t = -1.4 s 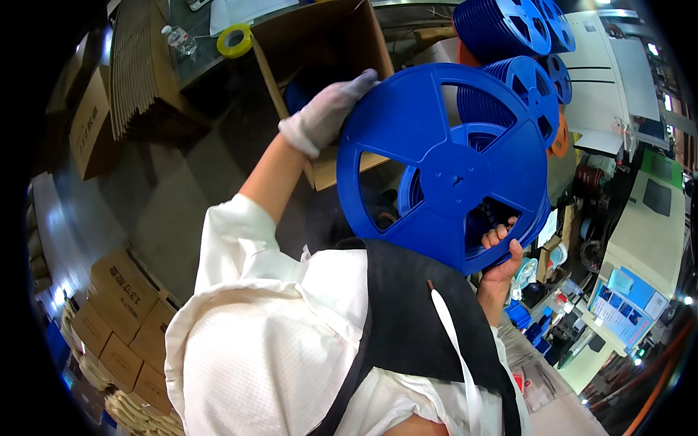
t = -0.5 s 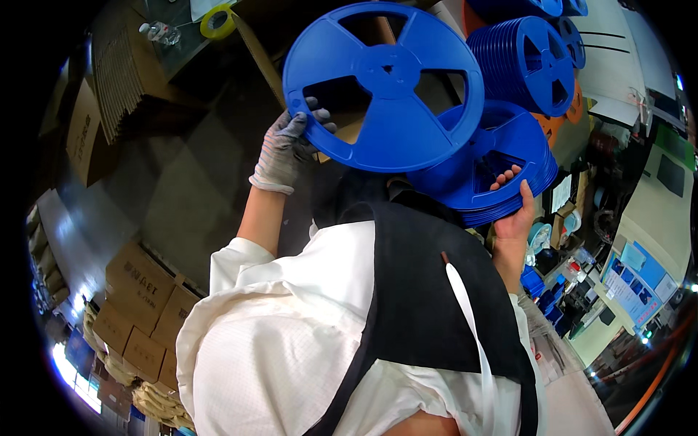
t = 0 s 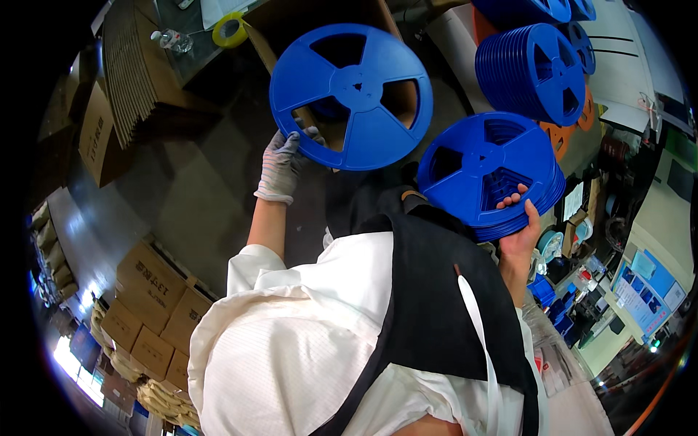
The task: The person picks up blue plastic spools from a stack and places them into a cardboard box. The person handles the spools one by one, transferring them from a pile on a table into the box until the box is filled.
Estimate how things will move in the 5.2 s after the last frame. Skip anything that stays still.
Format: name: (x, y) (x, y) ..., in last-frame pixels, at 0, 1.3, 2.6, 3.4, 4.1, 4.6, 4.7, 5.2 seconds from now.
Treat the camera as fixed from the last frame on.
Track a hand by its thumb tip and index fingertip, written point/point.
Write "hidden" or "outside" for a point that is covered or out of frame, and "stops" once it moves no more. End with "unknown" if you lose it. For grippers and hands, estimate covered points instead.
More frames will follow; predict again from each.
stack of blue plastic spools: (491, 174) (487, 163) (510, 176) (506, 177) (486, 177) (486, 171) (486, 172) (504, 160)
blue plastic spool: (354, 93) (332, 84) (332, 84) (332, 84) hidden hidden hidden hidden
blue plastic spool: hidden hidden (485, 150) (471, 169) (346, 84) (324, 98) (331, 86) (331, 86)
left hand: (297, 131)/(300, 120) (510, 222)/(530, 182) (385, 175)/(396, 163) (356, 166)/(375, 159) (293, 131)/(301, 118) (313, 120)/(304, 114) (317, 125)/(291, 122) (385, 96)/(373, 68)
right hand: (528, 201)/(520, 186) (562, 238)/(547, 227) (560, 225)/(547, 189) (545, 239)/(541, 215) (528, 193)/(517, 176) (528, 196)/(518, 185) (531, 199)/(520, 189) (576, 245)/(555, 230)

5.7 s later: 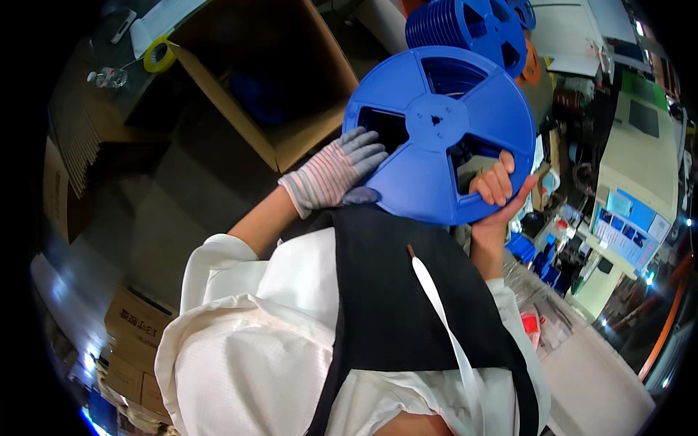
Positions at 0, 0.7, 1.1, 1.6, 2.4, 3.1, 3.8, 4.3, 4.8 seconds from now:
stack of blue plastic spools: (438, 133) (485, 147) (453, 141) (454, 142) (436, 145) (430, 134) (443, 115) (427, 120) (448, 126)
blue plastic spool: hidden (400, 96) (420, 118) (387, 147) (299, 60) (281, 86) (260, 76) stops
left hand: (375, 197)/(383, 150) (309, 141)/(324, 132) (318, 144)/(337, 133) (276, 104)/(296, 103) (226, 130)/(236, 115) (252, 115)/(231, 122) (330, 131)/(359, 111) (472, 155)/(480, 108) (360, 178)/(384, 148)
right hand: (538, 177)/(512, 171) (508, 154)/(492, 143) (510, 176)/(497, 149) (494, 189)/(484, 172) (481, 150)/(463, 137) (478, 153)/(455, 148) (551, 178)/(526, 168) (544, 190)/(513, 182) (558, 174)/(535, 161)

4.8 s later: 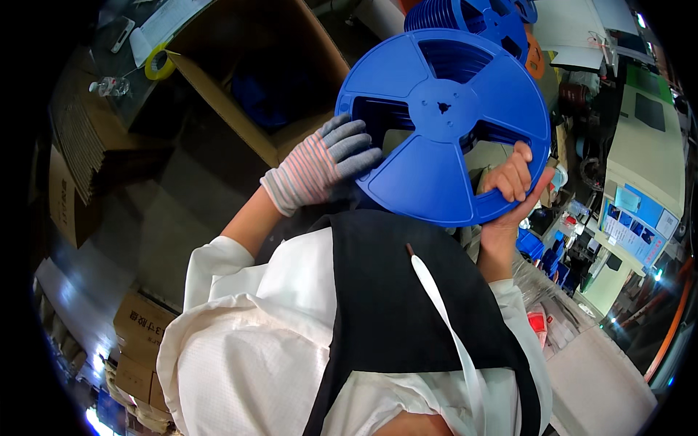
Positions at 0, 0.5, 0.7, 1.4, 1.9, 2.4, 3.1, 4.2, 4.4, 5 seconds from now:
stack of blue plastic spools: (442, 125) (474, 153) (477, 145) (455, 132) (464, 146) (445, 154) (446, 113) (452, 123) (462, 118) (471, 147)
blue plastic spool: hidden (370, 73) (381, 88) (365, 135) (346, 98) (265, 110) (239, 91) stops
blue plastic spool: hidden hidden hidden hidden hidden hidden hidden (405, 110) (392, 121) (390, 123)
left hand: (355, 181)/(377, 151) (302, 139)/(309, 121) (302, 147)/(312, 130) (277, 83)/(295, 79) (267, 133)/(279, 124) (246, 133)/(249, 129) (329, 139)/(358, 118) (314, 155)/(330, 145) (277, 92)/(311, 90) (299, 145)/(318, 133)
right hand: (557, 171)/(532, 159) (510, 145)/(495, 137) (508, 147)/(491, 133) (489, 182)/(481, 156) (492, 155)/(476, 144) (491, 162)/(474, 154) (535, 170)/(517, 145) (520, 160)/(502, 139) (514, 164)/(499, 149) (508, 160)/(492, 145)

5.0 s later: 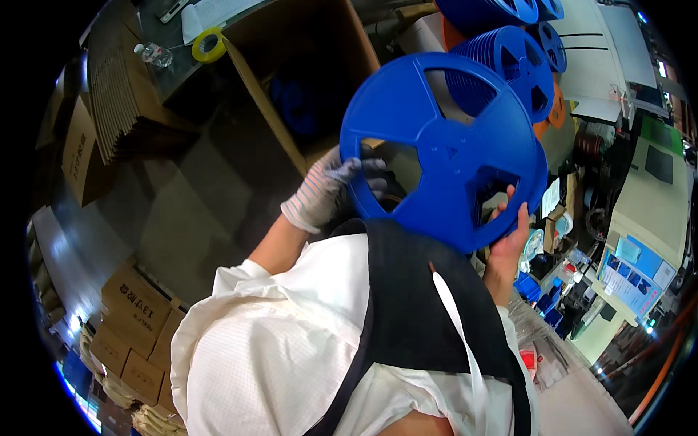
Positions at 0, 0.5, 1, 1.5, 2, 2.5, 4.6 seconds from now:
stack of blue plastic spools: (496, 185) (470, 182) (468, 176) (471, 142) (475, 150) (543, 177) hidden
blue plastic spool: (447, 153) (362, 90) (318, 106) (315, 89) (315, 89) (315, 89) hidden
blue plastic spool: hidden hidden hidden hidden hidden (457, 138) (321, 101)
left hand: (356, 155)/(369, 149) (297, 126)/(301, 117) (293, 125)/(268, 124) (384, 157)/(410, 148) (385, 171)/(410, 154) (371, 172)/(378, 142) (300, 122)/(291, 118)
right hand: (527, 201)/(514, 186) (515, 189)/(496, 178) (513, 194)/(492, 183) (545, 200)/(531, 183) (569, 186)/(540, 147) (537, 180)/(541, 169) (523, 185)/(504, 174)

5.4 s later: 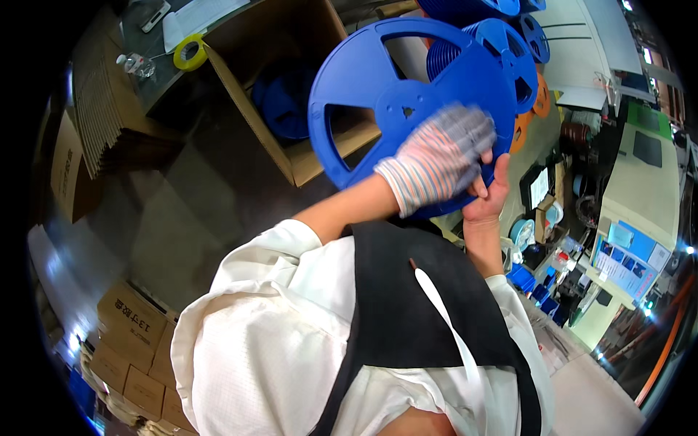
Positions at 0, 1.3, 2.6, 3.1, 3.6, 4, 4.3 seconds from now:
blue plastic spool: (410, 114) (335, 88) (377, 17) (350, 90) (311, 106) (305, 115) (305, 121)
stack of blue plastic spools: hidden hidden hidden hidden (290, 77) (297, 94) (296, 101)
left hand: (461, 153)/(472, 113) (292, 112)/(364, 95) (333, 79)/(332, 72) (293, 150)/(286, 147) (281, 116)/(275, 118) (252, 80)/(249, 90) (249, 91)/(247, 101)
right hand: (512, 159)/(492, 157) (458, 76)/(448, 64) (461, 44)/(459, 38) (407, 85)/(406, 79) (345, 95)/(349, 93) (341, 110)/(351, 113) (346, 105)/(345, 114)

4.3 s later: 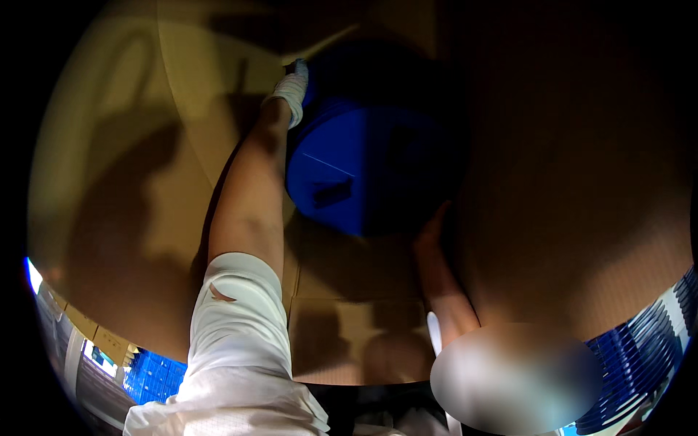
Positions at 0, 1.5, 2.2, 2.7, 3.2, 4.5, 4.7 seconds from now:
stack of blue plastic spools: (373, 140) (428, 225) (397, 221) (362, 227) (540, 282) stops
open cardboard box: (371, 180) (371, 180) (371, 180) (374, 201) (361, 196) (492, 237) (485, 263)
left hand: (302, 63)/(295, 74) (401, 220)/(379, 188) (386, 254)/(372, 230) (391, 284)/(359, 268) (308, 322)/(265, 314) (278, 333)/(200, 292) (300, 368)/(230, 346)
right hand: (446, 201)/(434, 197) (477, 233)/(493, 200) (419, 102)/(432, 104) (360, 276)/(363, 235) (514, 159)/(529, 127) (560, 409)/(611, 403) (589, 429)/(617, 421)

